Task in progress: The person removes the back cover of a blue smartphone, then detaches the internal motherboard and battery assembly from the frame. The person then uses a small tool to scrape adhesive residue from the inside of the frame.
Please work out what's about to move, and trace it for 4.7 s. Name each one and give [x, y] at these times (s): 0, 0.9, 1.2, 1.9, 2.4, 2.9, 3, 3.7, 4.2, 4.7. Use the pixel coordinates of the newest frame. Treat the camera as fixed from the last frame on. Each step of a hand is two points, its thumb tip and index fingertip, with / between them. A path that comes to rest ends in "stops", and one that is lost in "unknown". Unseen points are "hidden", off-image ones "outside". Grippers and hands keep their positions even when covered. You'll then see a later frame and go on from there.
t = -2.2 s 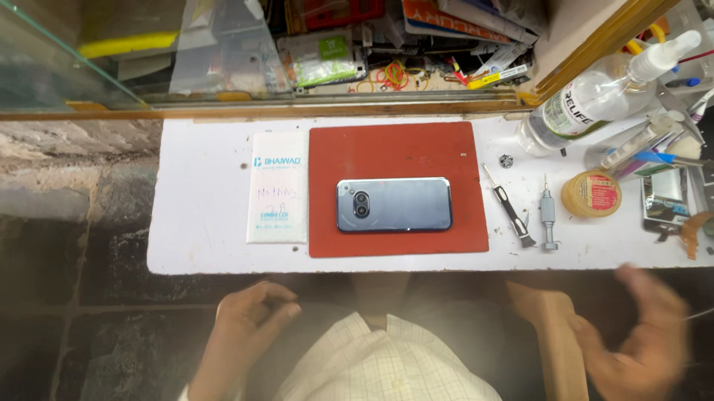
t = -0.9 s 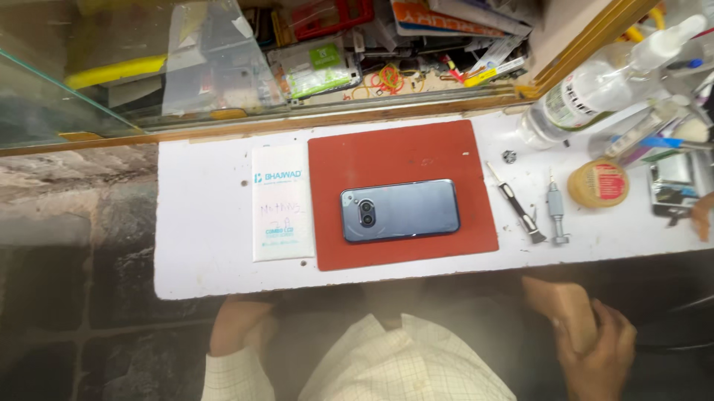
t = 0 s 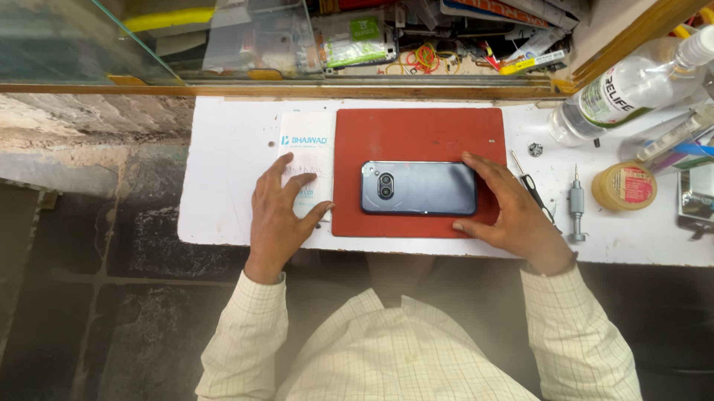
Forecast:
translucent phone back cover: [418, 187] [413, 179] [419, 184] [399, 181] [315, 176] [252, 172] [252, 171] [248, 166] stops
left hand: [330, 206]/[312, 179] [395, 189]/[372, 135] [394, 211]/[356, 135] [359, 185]/[344, 146] [190, 120]/[190, 111] [283, 113]/[271, 109] [281, 115]/[271, 109] [299, 193]/[280, 165] [382, 214]/[377, 180] [381, 214]/[376, 179]
right hand: [455, 227]/[465, 156] [465, 228]/[451, 182] [461, 233]/[461, 186] [453, 222]/[457, 172] [448, 222]/[454, 175] [449, 223]/[453, 179] [449, 223]/[453, 179] [441, 212]/[445, 183] [412, 199]/[412, 192] [413, 200]/[414, 193]

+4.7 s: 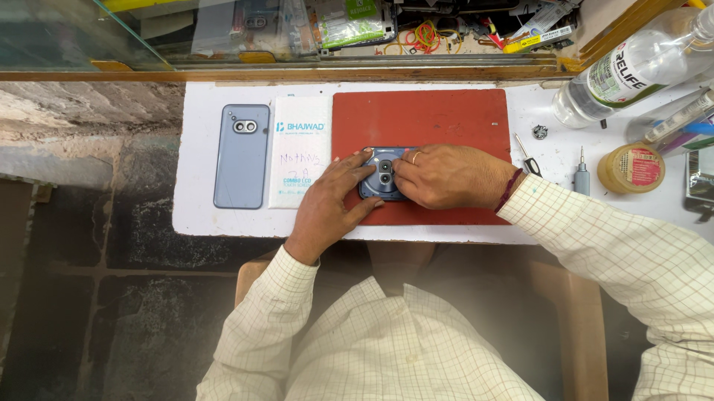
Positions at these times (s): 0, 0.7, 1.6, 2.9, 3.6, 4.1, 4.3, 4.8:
round camera cover plate: [385, 174] [384, 172] [237, 130] [249, 136] [249, 136] [249, 136] [249, 136] hidden
blue motherboard cover: [386, 187] [386, 187] [386, 187] [388, 174] [388, 174] [280, 138] [227, 133] [242, 131]
left hand: [381, 202]/[374, 167] [377, 180]/[374, 167] [240, 112]/[247, 119] [383, 207]/[374, 139] [380, 203]/[385, 152] [258, 125]/[259, 108] [231, 106]/[238, 96] [255, 101]/[259, 91]
right hand: [413, 187]/[414, 179] [408, 182]/[396, 167] [465, 165]/[461, 145] [422, 203]/[429, 143] [432, 209]/[445, 147] [433, 207]/[445, 146] [433, 206]/[446, 145] [434, 207]/[450, 133]

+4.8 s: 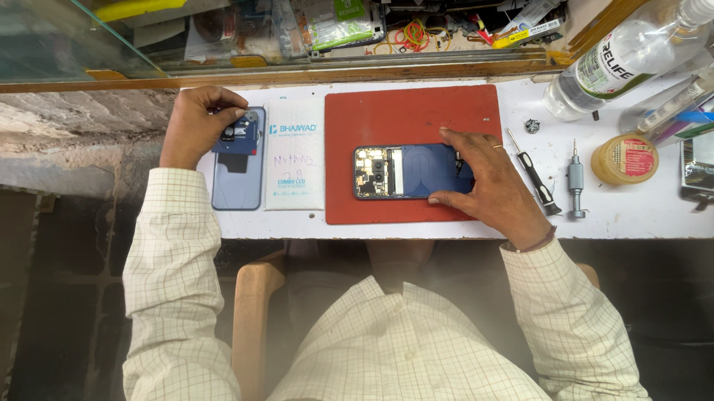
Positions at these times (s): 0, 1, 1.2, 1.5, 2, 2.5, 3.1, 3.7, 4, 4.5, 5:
blue battery cover sheet: [431, 170] [436, 177] [436, 187] [329, 154] [226, 155] [239, 167] stops
small blue cover strip: [464, 174] [464, 174] [464, 174] [464, 174] [469, 164] [475, 163] [488, 162] [258, 167] [226, 150] stops
left hand: [249, 104]/[252, 94] [401, 205]/[389, 170] [417, 196]/[409, 177] [315, 162]/[311, 147] [202, 145]/[207, 132] [224, 148]/[247, 137] [266, 160]/[264, 140] [247, 177]/[244, 167] [216, 150]/[214, 146] [223, 149]/[217, 142] [374, 206]/[362, 178]
right hand: [431, 204]/[444, 130] [453, 181]/[467, 136] [458, 180]/[470, 143] [476, 163]/[487, 134] [457, 182]/[471, 143] [472, 168]/[473, 143] [500, 163]/[509, 145] [383, 226]/[386, 212] [466, 208]/[474, 201] [497, 195]/[506, 193] [465, 190]/[470, 178]

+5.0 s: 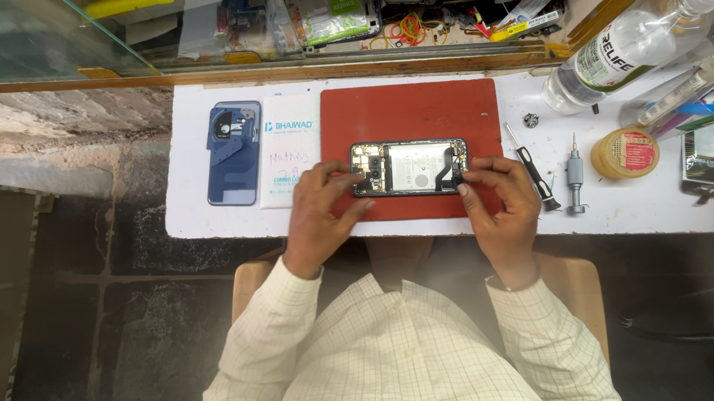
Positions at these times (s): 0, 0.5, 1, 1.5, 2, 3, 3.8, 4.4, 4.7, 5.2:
blue smartphone body: [409, 167] [409, 168] [408, 169] [409, 168] [409, 169] [408, 171] [411, 179] [411, 155] [407, 142] [397, 135]
copper-backed display panel: hidden hidden hidden hidden hidden hidden hidden [411, 161] [406, 142] hidden
left hand: [372, 204]/[360, 175] [390, 203]/[377, 163] [391, 202]/[371, 151] [384, 208]/[360, 136] [384, 209]/[361, 136] [378, 209]/[371, 154] [371, 212]/[379, 163] [364, 147]/[362, 133] [326, 133]/[362, 102] [385, 105]/[381, 95]
right hand: [464, 186]/[468, 174] [460, 196]/[464, 180] [459, 195]/[464, 178] [474, 184]/[478, 162] [428, 207]/[437, 137] [421, 207]/[415, 149] [440, 203]/[427, 166] [445, 166]/[441, 153] [453, 142]/[429, 135] [441, 141]/[422, 141]

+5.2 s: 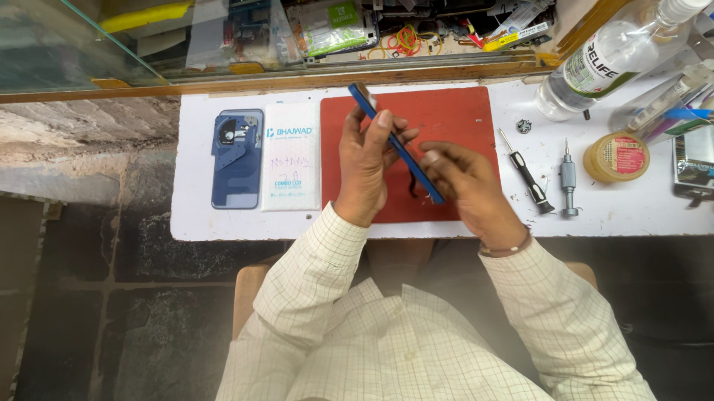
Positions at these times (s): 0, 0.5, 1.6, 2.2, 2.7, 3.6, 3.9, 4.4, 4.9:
blue smartphone body: [396, 143] [434, 118] [412, 132] [404, 134] [405, 145] stops
copper-backed display panel: hidden hidden hidden [431, 126] [495, 111] [342, 167] [162, 153] [192, 162] [197, 158]
left hand: [384, 114]/[381, 105] [418, 95]/[404, 94] [430, 103]/[387, 88] [404, 107]/[380, 91] [437, 125]/[369, 93] [339, 171]/[348, 164] [159, 147]/[153, 129] [191, 150]/[186, 146] [211, 174]/[208, 160]
right hand: [439, 148]/[421, 149] [485, 133]/[436, 125] [459, 153]/[423, 134] [460, 150]/[435, 134] [519, 149]/[511, 124] [370, 198]/[367, 179] [366, 227]/[359, 207] [411, 232]/[404, 215] [472, 189]/[477, 172]

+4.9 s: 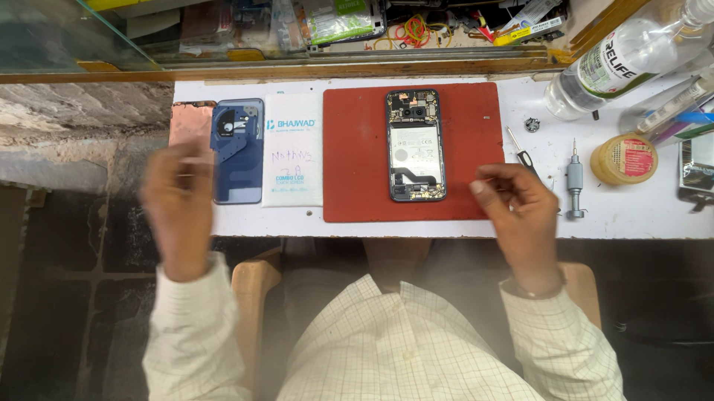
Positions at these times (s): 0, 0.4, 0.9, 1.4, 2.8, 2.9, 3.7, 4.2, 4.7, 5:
blue smartphone body: [416, 146] [414, 146] [409, 168] [410, 170] [421, 129] [419, 129] stops
gray screwdriver: [576, 180] [576, 180] [576, 180] [576, 180] [576, 180] [576, 180] [576, 180] [592, 184] [577, 193] [577, 193]
black-handled scraper tool: [525, 160] [525, 160] [525, 160] [525, 160] [525, 160] [525, 160] [525, 160] [525, 160] [508, 151] [509, 151]
left hand: [206, 163]/[202, 149] [368, 160]/[368, 144] [372, 196]/[363, 126] [370, 198]/[367, 127] [370, 68]/[444, 79] stops
right hand: [474, 185]/[480, 167] [380, 195]/[446, 143] [444, 210]/[449, 123] [447, 207]/[455, 117] [434, 156]/[418, 145] [432, 156]/[416, 145] [582, 209]/[564, 191] [575, 209]/[577, 191] [508, 177]/[516, 163] [576, 206]/[582, 196]

